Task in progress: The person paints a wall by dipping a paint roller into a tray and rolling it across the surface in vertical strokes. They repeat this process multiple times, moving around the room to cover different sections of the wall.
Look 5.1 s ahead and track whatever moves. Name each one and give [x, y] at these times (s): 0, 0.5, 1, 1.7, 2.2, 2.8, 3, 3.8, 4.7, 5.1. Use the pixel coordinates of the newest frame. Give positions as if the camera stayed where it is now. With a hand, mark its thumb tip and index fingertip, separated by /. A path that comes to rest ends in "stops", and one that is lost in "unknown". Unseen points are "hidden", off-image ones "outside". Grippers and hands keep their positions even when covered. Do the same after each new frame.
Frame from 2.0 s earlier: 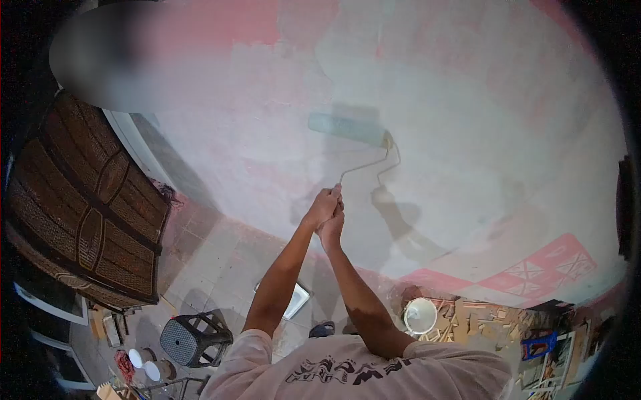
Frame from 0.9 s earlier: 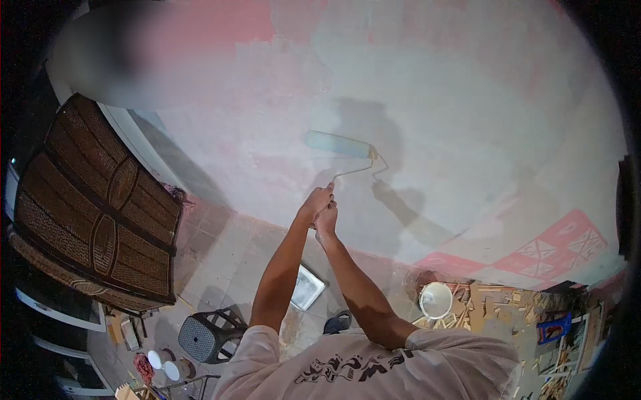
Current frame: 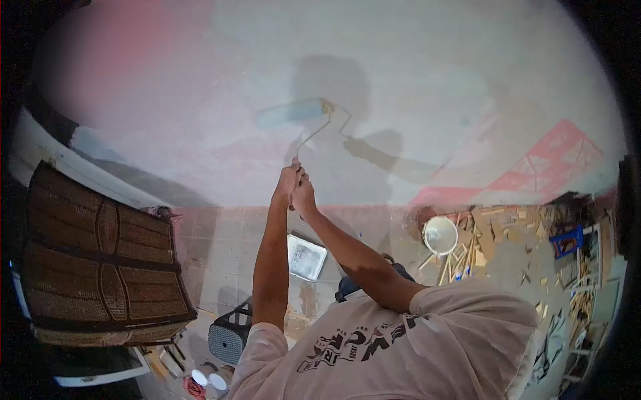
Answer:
paint roller with light blue sleeve: [292, 112] [321, 136] [368, 116] [360, 104] [353, 174] [352, 200] [356, 201] [425, 95] [382, 188] [381, 199]
left hand: [297, 156]/[301, 171] [327, 179]/[332, 195] [375, 163]/[378, 180] [372, 158]/[373, 174] [358, 202]/[359, 214] [314, 294]/[318, 295] [321, 303]/[324, 306] [433, 143]/[438, 143] [352, 233]/[352, 229] [327, 329]/[330, 332]
right hand: [295, 171]/[293, 175] [326, 193]/[322, 192] [373, 179]/[368, 174] [370, 173]/[364, 167] [356, 205]/[351, 208] [354, 213]/[353, 219] [365, 219]/[364, 226] [438, 168]/[431, 183] [387, 202]/[387, 211] [386, 213]/[388, 219]

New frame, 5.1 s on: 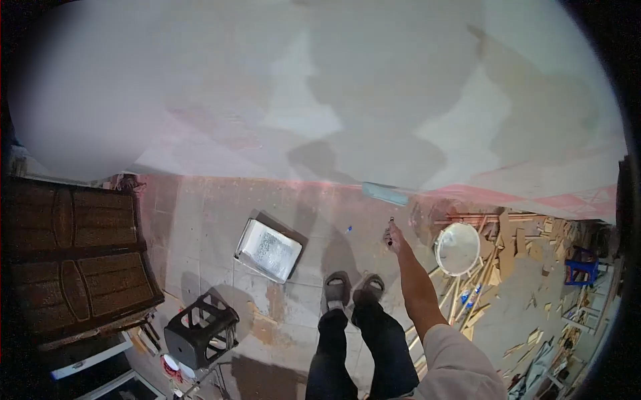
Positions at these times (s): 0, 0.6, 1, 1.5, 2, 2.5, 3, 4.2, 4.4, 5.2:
paint roller with light blue sleeve: [385, 194] [452, 321] outside outside outside [390, 388] [279, 329] [235, 380] [245, 355] [159, 259]
left hand: [280, 373]/[285, 374] outside outside outside outside outside outside [184, 381]/[190, 381] [177, 377]/[183, 377] [182, 382]/[188, 382]
right hand: [389, 219]/[390, 229] [451, 332]/[456, 344] outside outside outside [404, 397]/outside [304, 350]/[305, 364] [242, 393]/[245, 396] [263, 370]/[250, 381] [173, 277]/[175, 291]

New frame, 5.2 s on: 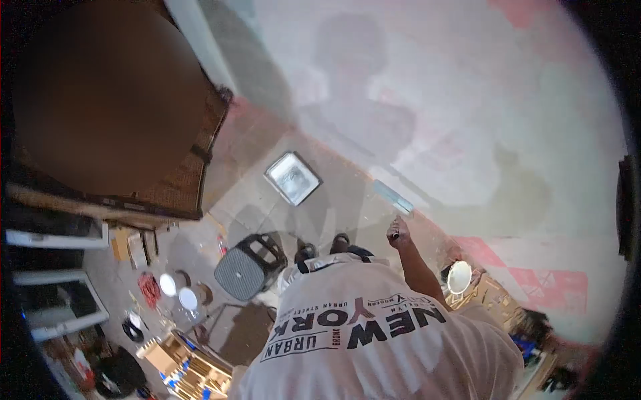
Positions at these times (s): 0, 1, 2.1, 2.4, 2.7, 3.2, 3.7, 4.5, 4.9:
paint roller with light blue sleeve: [393, 197] [427, 307] [568, 247] [568, 243] [550, 221] [545, 205] [597, 197] [572, 202] [594, 202]
left hand: [274, 308]/[278, 309] [335, 213]/[334, 212] [301, 248]/[301, 250] [372, 228]/[372, 227] [521, 257]/[518, 255] [528, 246]/[525, 248] [573, 235]/[567, 236] [552, 244]/[544, 245] [568, 243]/[565, 240]
right hand: [400, 212]/[396, 221] [410, 298]/[404, 300] [522, 279]/[515, 275] [530, 278]/[523, 276] [523, 265]/[516, 265] [520, 248]/[524, 244] [567, 235]/[569, 233] [542, 246]/[545, 243] [562, 241]/[565, 239]

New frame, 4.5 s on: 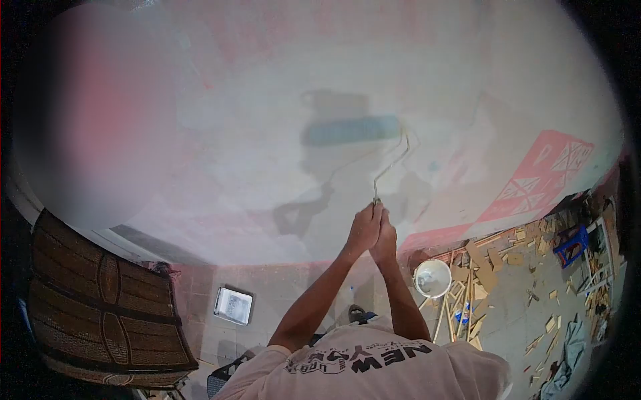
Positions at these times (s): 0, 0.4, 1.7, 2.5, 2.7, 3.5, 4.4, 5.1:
paint roller with light blue sleeve: [354, 130] [353, 89] [352, 173] [352, 193] [352, 204] [347, 237] [426, 219] [440, 130]
left hand: [379, 204]/[381, 212] [384, 180]/[384, 181] [373, 229]/[373, 239] [369, 240]/[368, 251] [369, 242]/[366, 256] [302, 337]/[302, 337] [287, 313]/[290, 314] [459, 224]/[453, 202]
right hand: [368, 221]/[380, 210] [369, 192]/[381, 179] [362, 246]/[371, 239] [360, 256]/[366, 249] [359, 259]/[362, 255] [346, 255]/[350, 258] [423, 280]/[417, 287] [461, 207]/[452, 203]

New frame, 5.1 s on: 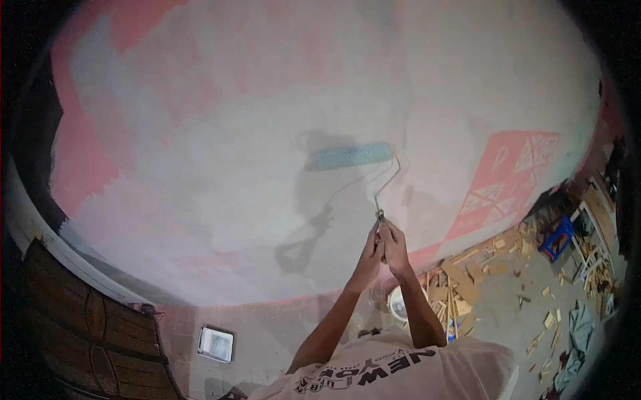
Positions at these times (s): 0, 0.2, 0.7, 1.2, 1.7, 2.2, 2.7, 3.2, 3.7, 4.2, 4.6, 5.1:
paint roller with light blue sleeve: [353, 156] [356, 133] [356, 155] [354, 121] [349, 146] [344, 156] [340, 90] [347, 213] [345, 251] [370, 247] [384, 209] [380, 182]
left hand: [384, 240]/[378, 221] [385, 224]/[379, 205] [386, 237]/[378, 217] [386, 218]/[378, 196] [377, 230]/[371, 209] [372, 236]/[368, 216] [370, 191]/[365, 172] [368, 268]/[363, 259] [300, 347]/[296, 344] [348, 303]/[350, 299] [400, 264]/[404, 265] [407, 232]/[409, 232]
right hand: [384, 225]/[376, 222] [385, 210]/[378, 206] [385, 224]/[381, 215] [385, 203]/[380, 193] [377, 218]/[374, 208] [372, 224]/[370, 213] [370, 177]/[366, 167] [367, 257]/[364, 259] [352, 271]/[353, 275] [392, 292]/[389, 287] [403, 264]/[398, 262] [402, 240]/[399, 233]

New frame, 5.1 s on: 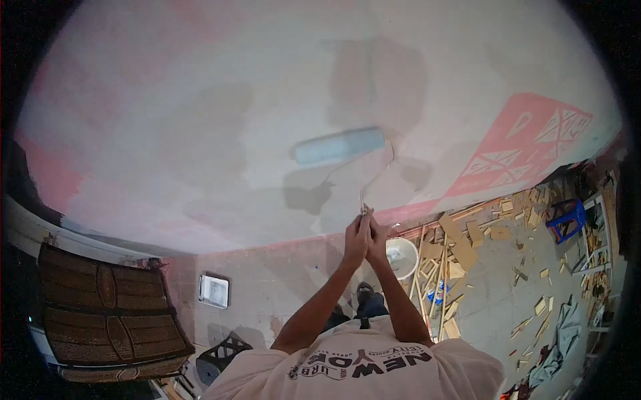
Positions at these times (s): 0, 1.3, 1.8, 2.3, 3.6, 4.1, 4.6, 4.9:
paint roller with light blue sleeve: [340, 146] [320, 47] [328, 119] [303, 33] [346, 220] [334, 205] [326, 181] [325, 204]
left hand: [368, 218]/[374, 214] [355, 158]/[366, 161] [357, 198]/[369, 200] [355, 146]/[370, 145] [310, 298]/[311, 298] [314, 343]/[316, 342] [304, 335]/[305, 333] [311, 337]/[313, 336]
right hand: [364, 224]/[363, 211] [352, 168]/[350, 153] [357, 207]/[356, 191] [356, 160]/[354, 141] [349, 233]/[349, 237] [346, 240]/[345, 244] [344, 237]/[340, 238] [337, 235]/[337, 241]

